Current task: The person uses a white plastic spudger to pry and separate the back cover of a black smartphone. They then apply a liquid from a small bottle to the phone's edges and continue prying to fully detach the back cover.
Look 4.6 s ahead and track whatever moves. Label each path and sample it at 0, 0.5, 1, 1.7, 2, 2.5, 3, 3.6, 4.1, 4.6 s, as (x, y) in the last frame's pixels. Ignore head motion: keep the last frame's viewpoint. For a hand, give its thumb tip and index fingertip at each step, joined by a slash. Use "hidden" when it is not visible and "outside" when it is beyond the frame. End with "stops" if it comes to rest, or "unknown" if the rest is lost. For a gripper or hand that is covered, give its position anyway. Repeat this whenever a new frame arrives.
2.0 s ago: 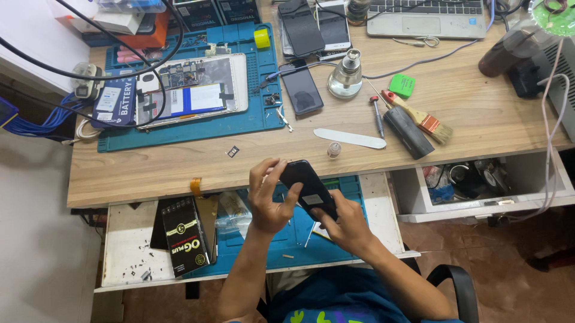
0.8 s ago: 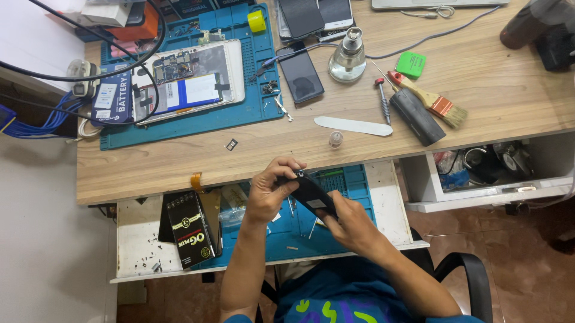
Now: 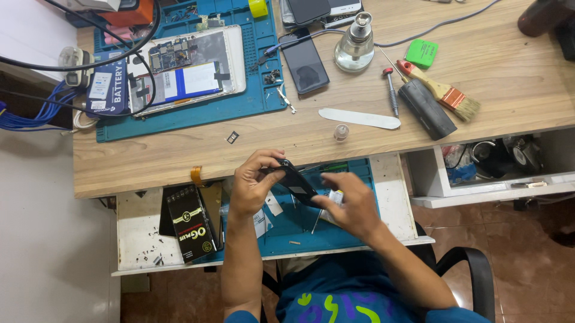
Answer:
black smartphone: (296, 183) (305, 189) (303, 195) (302, 195) (301, 195) (303, 194) (303, 195) (301, 195) (301, 194) (298, 192)
small clear bottle: (341, 133) (343, 132) (315, 154) (312, 154) (315, 157) (312, 157) (299, 155) (301, 150) (302, 148) (307, 160)
left hand: (286, 170)/(282, 168) (284, 163)/(281, 161) (285, 164)/(283, 161) (285, 165)/(282, 161) (284, 165)/(281, 160) (284, 164)/(283, 160) (285, 164)/(283, 159) (283, 164)/(283, 158) (283, 164)/(282, 159) (277, 162)/(275, 156)
right hand: (313, 197)/(321, 176) (333, 137)/(344, 120) (323, 153)/(312, 149) (317, 153)/(301, 153) (312, 166)/(295, 165) (306, 169)/(293, 167) (295, 164)/(291, 169) (298, 165)/(286, 168) (299, 161)/(286, 164) (301, 176)/(291, 177)

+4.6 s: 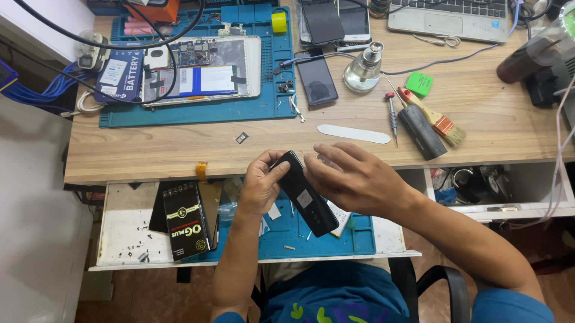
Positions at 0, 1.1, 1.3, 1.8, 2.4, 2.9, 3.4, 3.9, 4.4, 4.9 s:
black smartphone: (305, 194) (302, 192) (302, 191) (302, 179) (323, 173) (326, 172) (330, 171) (332, 178) stops
small clear bottle: (325, 161) (369, 128) (366, 124) stops
red-capped precision screwdriver: (393, 116) (393, 116) (379, 110) (388, 124) stops
left hand: (288, 163)/(286, 158) (285, 163)/(284, 158) (285, 161)/(283, 158) (277, 158)/(272, 155) (293, 164)/(292, 155) (295, 162)/(298, 157) (299, 163)/(302, 158) (307, 175)/(308, 168) (307, 180)/(308, 175) (308, 186)/(309, 180)
right hand: (317, 175)/(308, 175) (362, 131)/(372, 118) (360, 130)/(372, 110) (328, 222)/(327, 181) (373, 177)/(338, 176) (374, 168)/(349, 180) (377, 166)/(353, 185) (374, 178)/(349, 182) stops

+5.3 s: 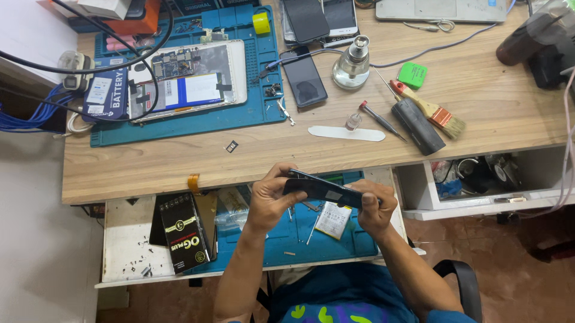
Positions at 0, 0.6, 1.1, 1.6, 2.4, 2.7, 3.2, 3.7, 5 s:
black smartphone: (325, 189) (325, 190) (327, 190) (327, 189) (324, 190) (331, 185) (310, 183) (306, 176) (318, 190)
left hand: (307, 195)/(304, 185) (305, 196)/(305, 191) (304, 197)/(305, 192) (314, 195)/(312, 187) (313, 202)/(315, 194) (324, 205)/(326, 194) (311, 188)/(311, 173) (305, 181)/(302, 168) (319, 200)/(319, 193)
right hand: (369, 192)/(347, 191) (371, 190)/(348, 192) (372, 188)/(350, 191) (368, 192)/(344, 190) (370, 196)/(346, 191) (384, 188)/(352, 190) (330, 189)/(333, 160) (324, 196)/(319, 180) (328, 207)/(326, 187)

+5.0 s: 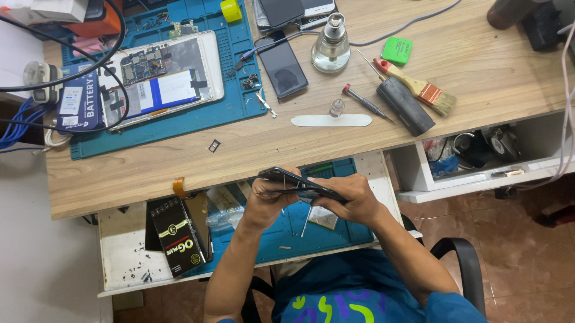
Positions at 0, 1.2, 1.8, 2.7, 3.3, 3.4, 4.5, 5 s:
black smartphone: (301, 186) (302, 187) (302, 189) (303, 188) (302, 190) (302, 189) (280, 206) (280, 215)
left hand: (302, 196)/(302, 189) (300, 200)/(299, 195) (298, 204)/(297, 197) (306, 200)/(307, 196) (305, 205)/(307, 200) (304, 201)/(307, 196) (274, 210)/(285, 204) (276, 214)/(281, 213)
right hand: (313, 201)/(309, 182) (316, 201)/(310, 179) (316, 203)/(310, 181) (315, 203)/(311, 181) (315, 207)/(311, 178) (315, 206)/(311, 176) (296, 197)/(297, 198) (296, 201)/(295, 205)

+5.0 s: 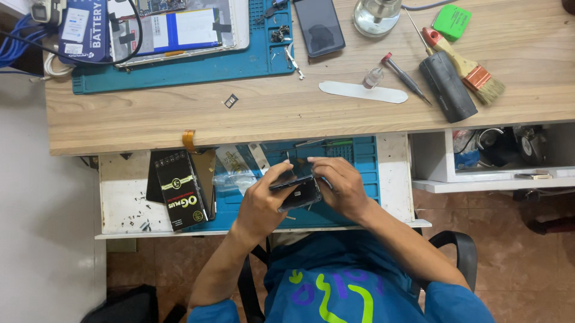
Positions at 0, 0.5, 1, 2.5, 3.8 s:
black smartphone: (296, 184) (297, 183) (296, 183) (295, 180) (274, 170)
right hand: (313, 172)/(313, 176) (311, 175)/(312, 178) (311, 175)/(315, 180) (312, 173)/(313, 176) (312, 177)/(309, 162)

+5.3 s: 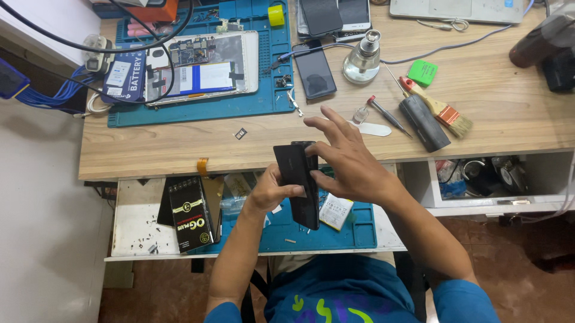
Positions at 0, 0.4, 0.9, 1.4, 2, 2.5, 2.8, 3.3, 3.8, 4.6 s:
black smartphone: (300, 184) (306, 192) (290, 174) (295, 182) (289, 172) (290, 181) (294, 182) (287, 179) (274, 173) (277, 165)
left hand: (305, 190)/(310, 176) (309, 200)/(313, 187) (292, 181)/(295, 169) (301, 189)/(304, 174) (297, 181)/(297, 164) (294, 184)/(297, 168) (295, 174)/(301, 165) (288, 164)/(295, 159) (273, 163)/(282, 152) (293, 184)/(288, 168)
right hand: (315, 174)/(309, 158) (354, 123)/(351, 127) (317, 195)/(325, 202) (312, 183)/(306, 176) (314, 186)/(303, 167) (313, 186)/(300, 177) (309, 196)/(302, 185) (303, 184)/(302, 185) (300, 198)/(298, 189) (313, 196)/(303, 171)

